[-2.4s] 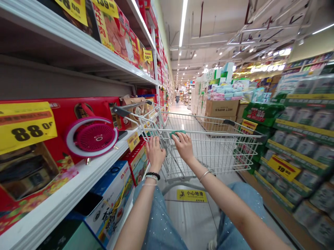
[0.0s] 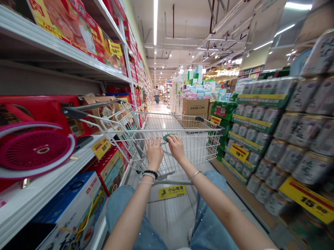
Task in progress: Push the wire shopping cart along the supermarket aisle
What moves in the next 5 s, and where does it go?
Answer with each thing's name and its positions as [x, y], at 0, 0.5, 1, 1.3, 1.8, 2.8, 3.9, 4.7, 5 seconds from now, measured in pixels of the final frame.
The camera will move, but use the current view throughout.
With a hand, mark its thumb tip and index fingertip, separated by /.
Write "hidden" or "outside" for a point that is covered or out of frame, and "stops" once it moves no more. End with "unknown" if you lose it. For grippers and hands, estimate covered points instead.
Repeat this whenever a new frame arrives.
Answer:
green cleaning cloth: [168, 138] [173, 136] [175, 138] [178, 139] [174, 136] [186, 142] [181, 146] [176, 141] [180, 140]
left hand: [159, 149]/[161, 139] [158, 150]/[160, 139] [159, 149]/[160, 139] [158, 150]/[159, 139] [159, 150]/[159, 140] [158, 154]/[158, 143] [168, 151]/[167, 140] [165, 152]/[166, 141] [165, 152]/[166, 141]
right hand: [170, 142]/[166, 139] [175, 141]/[169, 138] [178, 141]/[173, 139] [181, 141]/[176, 138] [177, 140]/[172, 137] [189, 145]/[185, 141] [185, 149]/[180, 144] [177, 145]/[170, 142] [182, 146]/[174, 142]

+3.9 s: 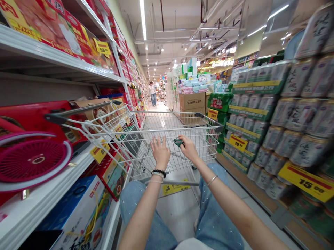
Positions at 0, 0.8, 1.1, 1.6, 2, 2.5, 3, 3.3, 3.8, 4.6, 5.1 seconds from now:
green cleaning cloth: [178, 142] [173, 136] [177, 136] [178, 137] [181, 135] [185, 134] [187, 136] [191, 136] [194, 134] [196, 134] [202, 133]
left hand: [166, 148]/[165, 137] [163, 148]/[163, 138] [163, 149]/[163, 138] [162, 149]/[162, 138] [162, 149]/[162, 138] [162, 149]/[162, 138] [162, 148]/[162, 138] [162, 148]/[162, 137] [168, 147]/[164, 138] [185, 144]/[186, 135] [185, 145]/[186, 135]
right hand: [183, 144]/[177, 140] [174, 141]/[167, 138] [179, 141]/[171, 138] [183, 142]/[175, 138] [186, 140]/[177, 138] [190, 139]/[181, 136] [193, 141]/[185, 137] [196, 140]/[188, 136] [200, 141]/[192, 136] [201, 140]/[193, 135] [207, 141]/[199, 135]

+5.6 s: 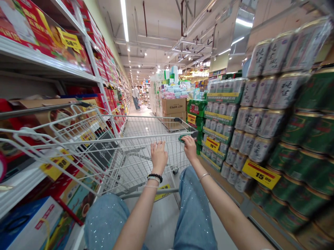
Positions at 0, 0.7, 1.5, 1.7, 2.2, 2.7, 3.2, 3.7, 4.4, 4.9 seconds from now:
green cleaning cloth: [183, 139] [186, 139] [196, 130] [182, 132] [185, 132] [169, 133] [165, 133] [186, 131] [183, 131] [150, 136]
left hand: [162, 151]/[164, 141] [163, 151]/[164, 141] [164, 151]/[164, 142] [165, 151]/[164, 141] [162, 152]/[163, 142] [152, 154]/[157, 144] [132, 155]/[136, 144] [133, 156]/[137, 145] [133, 157]/[137, 147] [128, 156]/[134, 148]
right hand: [187, 145]/[180, 140] [190, 147]/[182, 141] [198, 139]/[193, 129] [184, 138]/[179, 129] [190, 140]/[181, 132] [176, 142]/[165, 135] [169, 142]/[162, 132] [188, 139]/[182, 130] [187, 133]/[182, 130] [156, 138]/[149, 134]

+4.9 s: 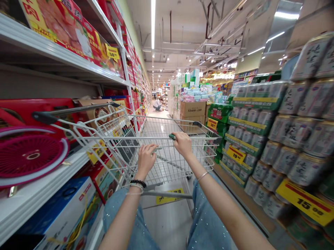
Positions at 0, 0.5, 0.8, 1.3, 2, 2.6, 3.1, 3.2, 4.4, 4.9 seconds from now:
wire shopping cart: [161, 149] [165, 149] [168, 149] [168, 148] [167, 147] [168, 147] [166, 145] [167, 145] [171, 143] [172, 141]
green cleaning cloth: [173, 137] [166, 136] [144, 136] [170, 136] [165, 136] [151, 134] [160, 134] [156, 134] [154, 129] [156, 128]
left hand: [152, 153]/[157, 146] [130, 154]/[134, 145] [131, 153]/[135, 146] [133, 152]/[137, 145] [135, 152]/[140, 145] [141, 150]/[146, 144] [134, 152]/[137, 142] [129, 153]/[130, 142] [132, 166]/[133, 149] [139, 162]/[139, 147]
right hand: [178, 139]/[172, 134] [168, 139]/[164, 133] [144, 142]/[137, 135] [173, 143]/[165, 136] [168, 145]/[159, 138] [153, 142]/[148, 132] [165, 140]/[159, 131] [160, 141]/[154, 131] [157, 131]/[154, 131] [160, 130]/[157, 129]

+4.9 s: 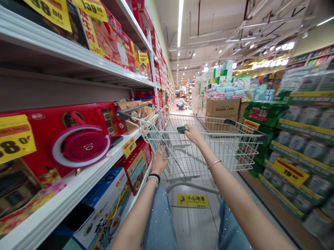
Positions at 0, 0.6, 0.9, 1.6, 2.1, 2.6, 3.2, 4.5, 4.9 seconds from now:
wire shopping cart: [198, 144] [210, 145] [212, 145] [215, 147] [214, 147] [213, 148] [215, 150] stops
green cleaning cloth: [182, 129] [197, 130] [204, 130] [198, 133] [177, 144] [179, 146] [185, 166] [179, 176] [184, 178]
left hand: [164, 161]/[164, 146] [176, 161]/[177, 147] [182, 161]/[183, 147] [166, 145]/[164, 136] [162, 139]/[165, 135] [162, 139]/[165, 136] [184, 178]/[181, 164] [172, 170]/[174, 168] [183, 174]/[181, 171]
right hand: [186, 131]/[182, 130] [202, 133]/[197, 130] [209, 134]/[204, 130] [201, 138]/[196, 128] [176, 150]/[170, 145] [179, 152]/[172, 148] [184, 173]/[186, 163] [188, 174]/[186, 175] [187, 179]/[196, 177]

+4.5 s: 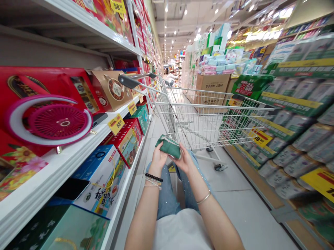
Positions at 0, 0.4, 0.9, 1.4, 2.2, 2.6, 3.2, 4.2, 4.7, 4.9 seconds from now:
green cleaning cloth: [169, 147] [174, 148] [176, 148] [176, 148] [172, 140] [173, 136] [169, 122] [168, 118] [167, 125] [164, 117]
left hand: [163, 142]/[164, 140] [173, 144]/[171, 142] [180, 150]/[177, 141] [172, 151]/[170, 145] [172, 144]/[166, 138] [172, 141]/[167, 136] [151, 120]/[155, 115] [147, 118]/[155, 117] [140, 114]/[151, 113] [137, 110]/[149, 109]
right hand: [177, 144]/[175, 145] [177, 148]/[184, 146] [181, 142]/[178, 144] [178, 145]/[177, 143] [174, 137]/[169, 139] [173, 135]/[173, 133] [169, 130]/[162, 127] [169, 128]/[161, 125] [168, 131]/[161, 127] [164, 125]/[157, 122]

